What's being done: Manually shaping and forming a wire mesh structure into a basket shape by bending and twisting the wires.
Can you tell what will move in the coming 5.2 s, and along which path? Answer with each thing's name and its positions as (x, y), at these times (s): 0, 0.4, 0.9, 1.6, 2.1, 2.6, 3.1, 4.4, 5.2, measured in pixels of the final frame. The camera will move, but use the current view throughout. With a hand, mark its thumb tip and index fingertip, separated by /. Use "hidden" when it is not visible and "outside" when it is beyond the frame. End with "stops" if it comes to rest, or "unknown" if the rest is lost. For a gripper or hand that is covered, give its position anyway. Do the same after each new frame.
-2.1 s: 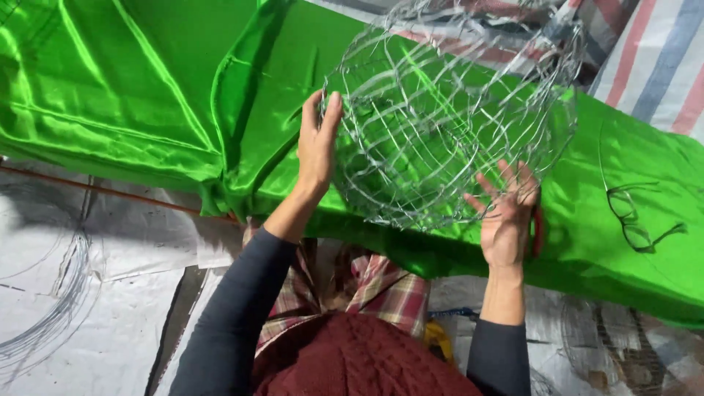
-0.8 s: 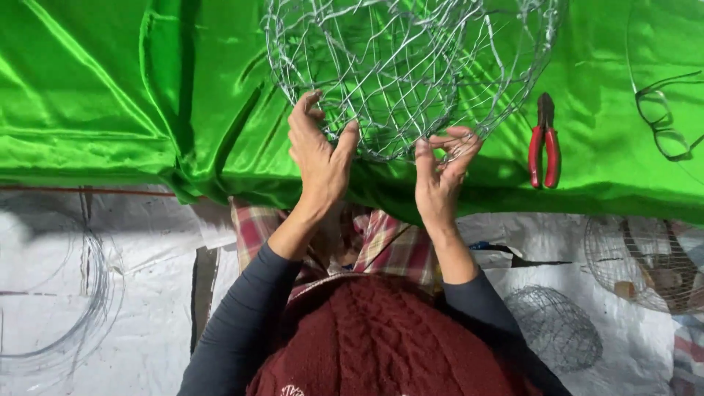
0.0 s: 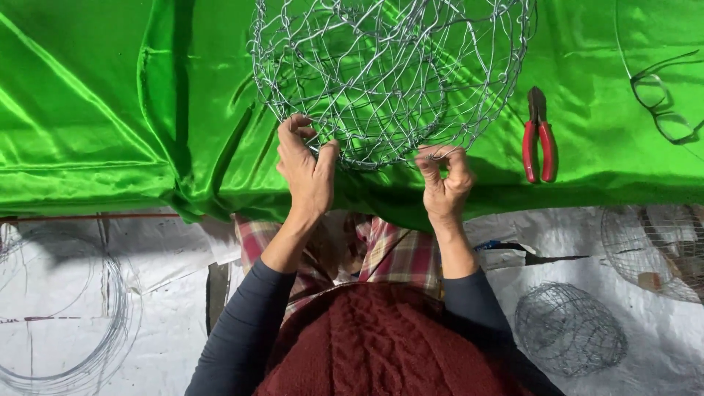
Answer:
large silver wire mesh basket: (387, 57) (382, 57) (394, 62) (391, 64) (392, 61) (393, 56) (400, 67) (381, 84) (374, 79)
left hand: (336, 141)/(308, 119) (334, 136)/(306, 116) (341, 138)/(316, 121) (344, 137)/(317, 120) (342, 136)/(316, 120) (256, 74)/(263, 57) (242, 6)/outside (362, 191)/(331, 179) (361, 188)/(330, 183)
right hand: (417, 157)/(426, 156) (424, 169)/(430, 150) (417, 155)/(433, 156) (449, 161)/(455, 143) (447, 152)/(455, 143) (529, 82)/(513, 44) (480, 145)/(522, 105) (409, 200)/(427, 188) (405, 188)/(416, 179)

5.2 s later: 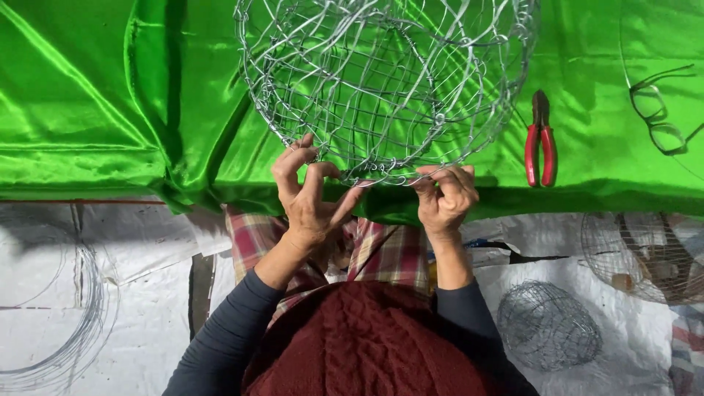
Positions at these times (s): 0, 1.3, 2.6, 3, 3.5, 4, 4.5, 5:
large silver wire mesh basket: (385, 68) (381, 72) (379, 71) (381, 67) (383, 68) (366, 54) (394, 66) (376, 50)
left hand: (365, 183)/(334, 176) (340, 187)/(312, 148) (356, 186)/(314, 169) (358, 186)/(315, 172) (359, 186)/(316, 175) (264, 125)/(227, 89) (232, 30)/outside (337, 179)/(316, 151)
right hand: (409, 184)/(419, 174) (397, 204)/(428, 174) (382, 196)/(409, 180) (381, 187)/(402, 175) (388, 180)/(407, 172) (471, 135)/(502, 108) (506, 151)/(491, 112) (379, 199)/(399, 170)

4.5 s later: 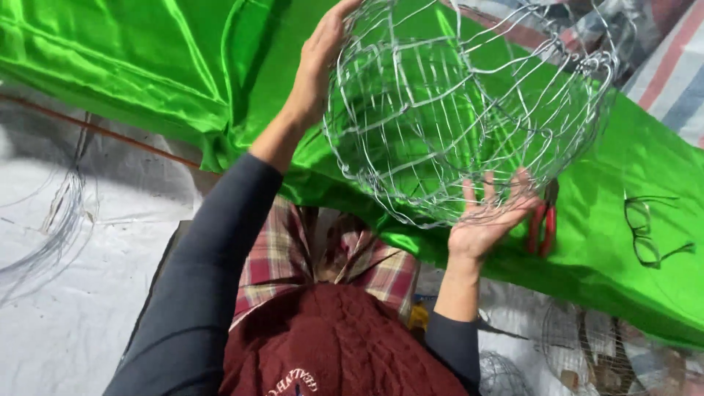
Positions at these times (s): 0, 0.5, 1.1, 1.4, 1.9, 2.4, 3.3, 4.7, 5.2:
large silver wire mesh basket: (468, 105) (464, 87) (465, 92) (464, 97) (462, 84) (455, 99) (449, 96) (468, 83) (471, 81)
left hand: (337, 25)/outside (385, 188)/(378, 157) (406, 186)/(370, 170) (405, 186)/(376, 167) (353, 130)/(323, 76) (338, 51)/(338, 8) (386, 168)/(379, 158) (381, 138)/(389, 123) (389, 159)/(372, 142)
right hand: (534, 208)/(524, 170) (412, 218)/(435, 197) (410, 198)/(425, 196) (410, 199)/(424, 196) (526, 185)/(549, 165) (508, 190)/(538, 164) (421, 189)/(437, 185) (394, 161)/(413, 154) (396, 174)/(410, 175)

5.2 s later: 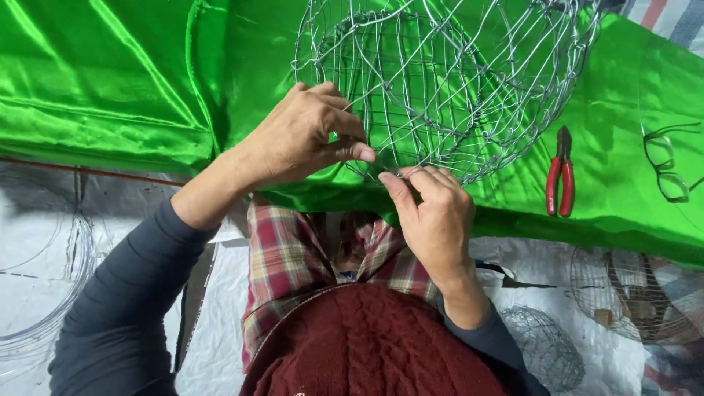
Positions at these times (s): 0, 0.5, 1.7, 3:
large silver wire mesh basket: (442, 72) (438, 68) (425, 56) (425, 73)
left hand: (374, 162)/(354, 147) (381, 149)/(359, 141) (394, 167)/(387, 144) (398, 173)/(366, 157)
right hand: (384, 176)/(399, 174) (391, 168)/(401, 187) (439, 170)/(454, 160) (412, 178)/(430, 168)

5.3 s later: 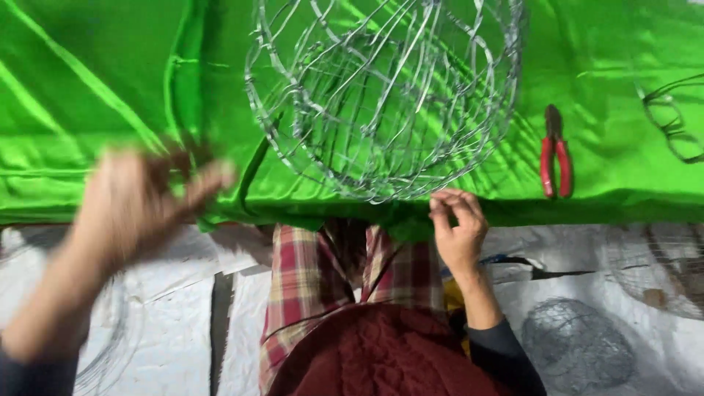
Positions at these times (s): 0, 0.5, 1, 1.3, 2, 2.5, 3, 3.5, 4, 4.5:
large silver wire mesh basket: (385, 82) (385, 82) (385, 82) (385, 82) (385, 82) (385, 82) (385, 82) (378, 86) (372, 97) (375, 91)
right hand: (430, 198)/(432, 198) (431, 201)/(433, 198) (421, 206)/(427, 200) (409, 219)/(417, 213) (411, 229)/(421, 206) (412, 232)/(424, 205) (418, 229)/(429, 205) (431, 187)/(458, 167) (406, 198)/(423, 192) (522, 145)/(528, 114)

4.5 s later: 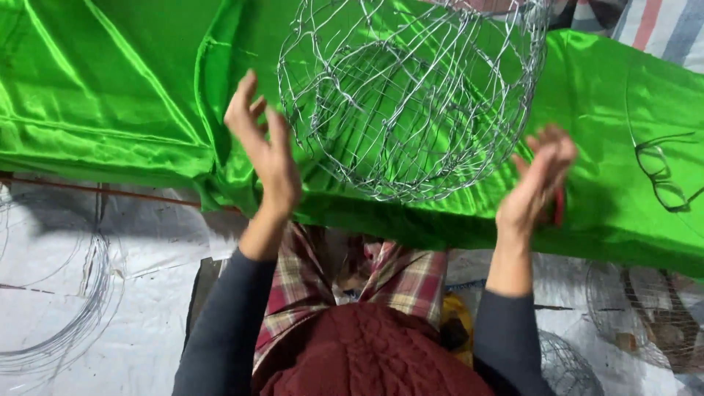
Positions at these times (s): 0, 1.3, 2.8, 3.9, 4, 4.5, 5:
large silver wire mesh basket: (412, 90) (404, 98) (402, 89) (405, 91) (403, 94) (407, 95) (404, 104)
left hand: (286, 118)/(269, 86) (379, 183)/(348, 171) (382, 186)/(363, 167) (390, 176)/(330, 113) (383, 176)/(323, 115) (266, 54)/(277, 22) (372, 168)/(347, 147)
right hand: (537, 156)/(543, 130) (432, 190)/(456, 181) (402, 194)/(419, 184) (426, 179)/(506, 138) (435, 181)/(508, 141) (503, 149)/(507, 113) (448, 190)/(470, 161)

